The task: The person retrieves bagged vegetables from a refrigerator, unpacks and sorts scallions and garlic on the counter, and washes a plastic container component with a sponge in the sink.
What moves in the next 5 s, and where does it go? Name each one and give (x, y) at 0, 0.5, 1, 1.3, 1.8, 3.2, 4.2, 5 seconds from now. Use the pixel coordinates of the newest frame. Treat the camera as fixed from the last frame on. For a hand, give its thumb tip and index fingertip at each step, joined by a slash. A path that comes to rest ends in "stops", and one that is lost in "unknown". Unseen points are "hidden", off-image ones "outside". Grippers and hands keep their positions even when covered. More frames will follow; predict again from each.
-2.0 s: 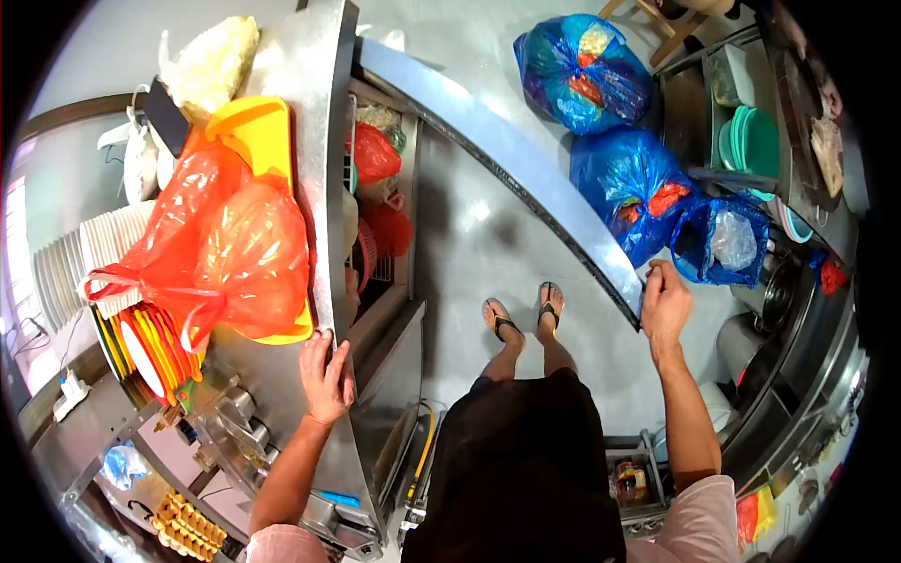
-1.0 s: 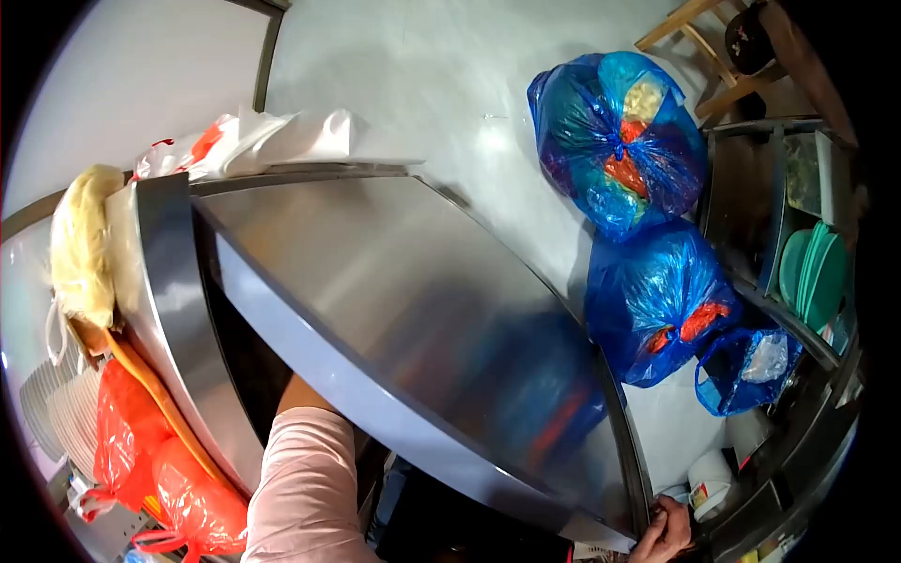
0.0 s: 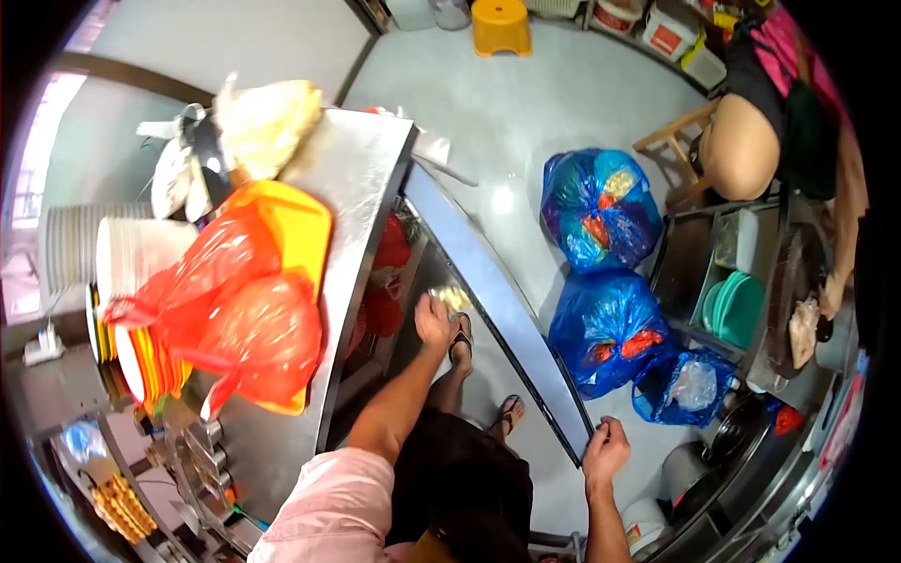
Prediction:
stainless steel refrigerator door: (496, 307) (509, 290) (535, 322) (570, 331) (537, 296) (515, 312) (523, 302) (516, 302)
small clear bag of peeled garlic: (449, 298) (336, 521) (273, 451) (276, 442) (287, 449) stops
left hand: (438, 297)/(435, 301) (316, 517)/(316, 516) (278, 465)/(257, 457) (275, 468)/(251, 463) (274, 476)/(246, 477) (286, 472)/(266, 468) (292, 470)/(268, 466) (294, 469)/(270, 464)
right hand: (606, 427)/(603, 420) (604, 427)/(604, 427) (607, 423)/(607, 416) (626, 428)/(634, 414) (571, 450)/(597, 429) (540, 446)/(566, 424) (562, 452)/(587, 432) (559, 445)/(583, 424)

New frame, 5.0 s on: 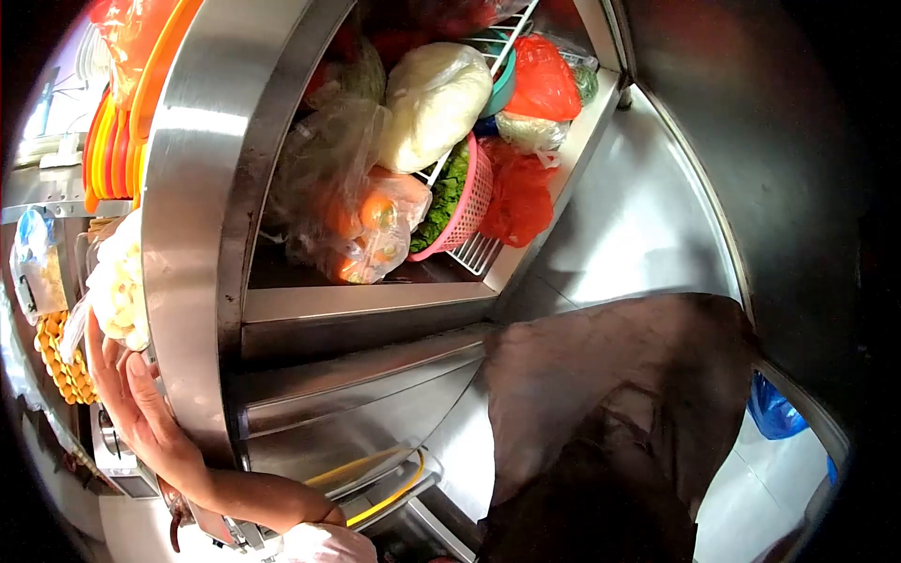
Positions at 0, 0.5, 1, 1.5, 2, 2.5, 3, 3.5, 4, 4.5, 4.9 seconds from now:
stainless steel refrigerator door: (767, 183) (775, 190) (775, 181) (791, 173) (664, 112) stops
clear bag of scallions: (352, 77) (352, 77) (352, 77) (352, 77) (352, 77) (352, 77) (352, 77) (352, 77) (352, 77) (352, 77) (361, 97)
small red plastic bag of produce: (394, 39) (394, 39) (394, 39) (394, 39) (394, 39) (394, 39) (394, 39) (394, 39) (379, 58) (363, 80) (376, 75)

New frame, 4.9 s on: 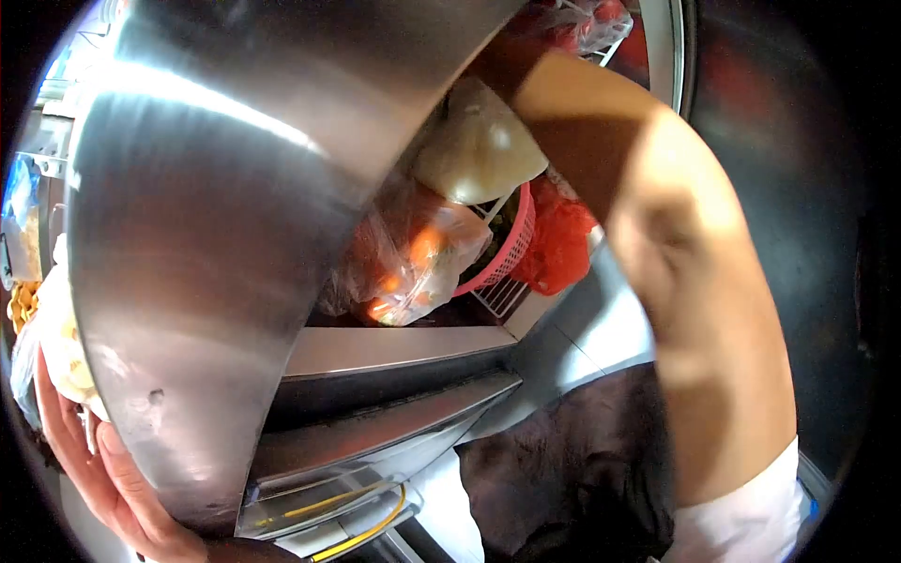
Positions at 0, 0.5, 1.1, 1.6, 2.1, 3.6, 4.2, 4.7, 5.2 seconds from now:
clear bag of scallions: (431, 113) (442, 149) (456, 192) (464, 168) (464, 168) hidden (423, 175) (588, 235) (775, 277)
small red plastic bag of produce: (446, 82) (475, 80) (515, 79) (564, 56) (542, 36) hidden hidden hidden hidden
left hand: (79, 429)/(39, 351) (74, 427)/(41, 354) (92, 424)/(56, 342) (96, 424)/(56, 347) (92, 420)/(56, 342) (106, 430)/(103, 384) (99, 418)/(54, 343) (111, 430)/(49, 362) (104, 455)/(31, 397)
right hand: (423, 73)/(406, 41) (361, 133)/(339, 107) (381, 133)/(355, 101) (474, 135)/(467, 84) (483, 104)/(465, 70) (433, 106)/(414, 43) (424, 192)/(410, 96) (619, 326)/(607, 247) (801, 465)/(791, 354)

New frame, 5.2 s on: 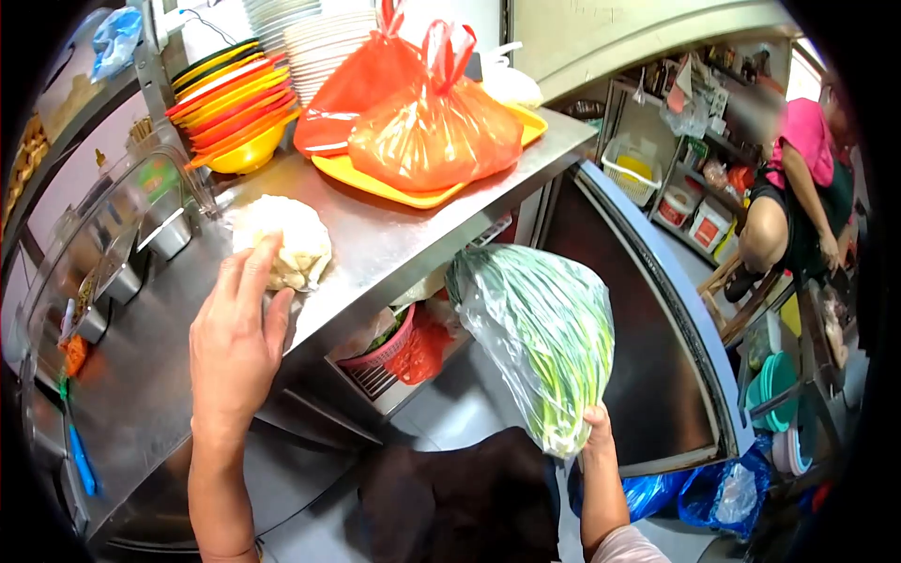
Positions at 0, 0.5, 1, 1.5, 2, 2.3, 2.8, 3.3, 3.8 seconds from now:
stainless steel refrigerator door: (648, 324) (648, 324) (648, 324) (648, 324) (627, 323) (623, 300) (549, 256) (526, 39) hidden
clear bag of scallions: (542, 338) (697, 285) (784, 312) (762, 334) (765, 349) (751, 363) (643, 380) (848, 277) hidden
left hand: (281, 294)/(278, 234) (282, 308)/(272, 239) (286, 320)/(272, 246) (290, 314)/(284, 242) (272, 305)/(267, 241) (267, 308)/(262, 229) (244, 307)/(228, 217) outside unknown
right hand: (585, 412)/(563, 374) (755, 402)/(731, 351) (814, 370)/(798, 342) (792, 375)/(781, 353) (799, 394)/(786, 379) (786, 402)/(764, 398) (667, 397)/(636, 400) unknown

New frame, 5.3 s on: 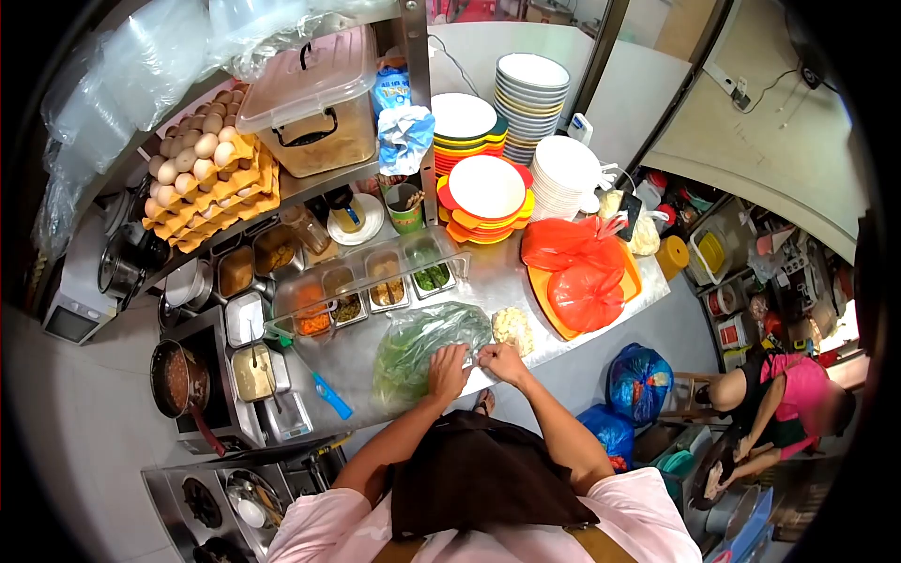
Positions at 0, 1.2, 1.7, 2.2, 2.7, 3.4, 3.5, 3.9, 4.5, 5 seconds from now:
clear bag of scallions: (427, 345) (425, 352) (430, 352) (427, 351) (431, 345) (418, 369) (416, 368) (420, 363) (430, 366) (423, 360)
left hand: (468, 367)/(468, 347) (466, 363)/(464, 366) (465, 371)/(464, 369) (455, 374)/(456, 361) (408, 378)/(407, 368) (395, 375)/(392, 374) (386, 378)/(384, 373) (447, 385)/(445, 370) (414, 394)/(387, 366) (358, 371)/(357, 368)
right hand: (480, 360)/(480, 359) (473, 354)/(473, 347) (501, 330)/(498, 333) (483, 368)/(479, 360) (513, 347)/(511, 345) (464, 355)/(454, 350) (469, 349)/(457, 345) (484, 354)/(463, 344) (488, 338)/(474, 331) (495, 339)/(482, 328)

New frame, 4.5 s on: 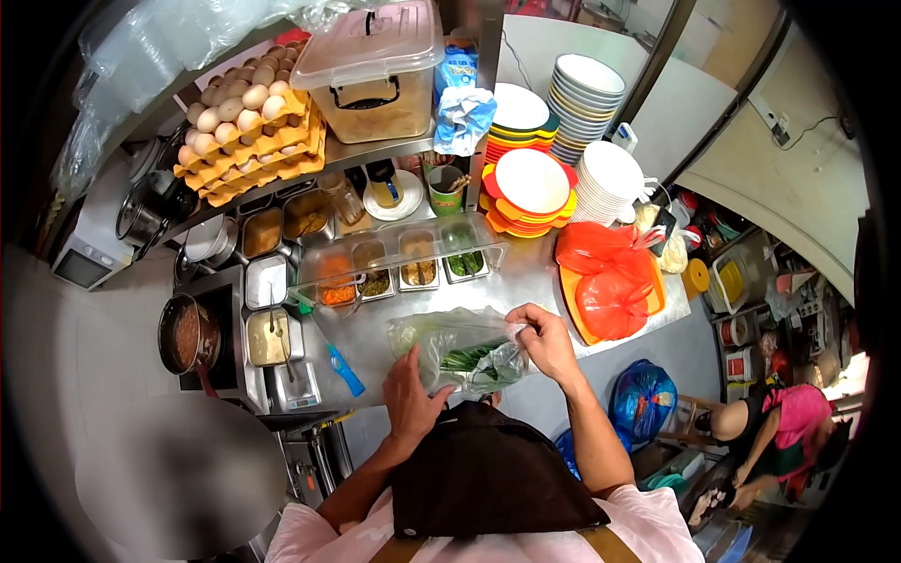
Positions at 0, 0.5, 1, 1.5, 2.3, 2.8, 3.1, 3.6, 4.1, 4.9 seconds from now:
clear bag of scallions: (462, 352) (458, 345) (466, 341) (457, 337) (538, 393) (598, 493) (617, 540) outside (651, 559) (721, 516)
left hand: (440, 379)/(419, 346) (389, 348)/(388, 344) (411, 350)/(411, 318) (405, 345)/(400, 304) (519, 405)/(541, 347) (598, 532)/(625, 479) outside/(666, 539) outside outside/(702, 551) (730, 521)/(743, 504)
right hand: (524, 331)/(511, 322) (531, 333)/(520, 321) (471, 366)/(455, 355) (494, 330)/(489, 312) (523, 425)/(524, 407) (543, 453)/(533, 438) (573, 489)/(570, 476) (618, 520)/(620, 511) (631, 518)/(632, 509) (698, 530)/(696, 528)

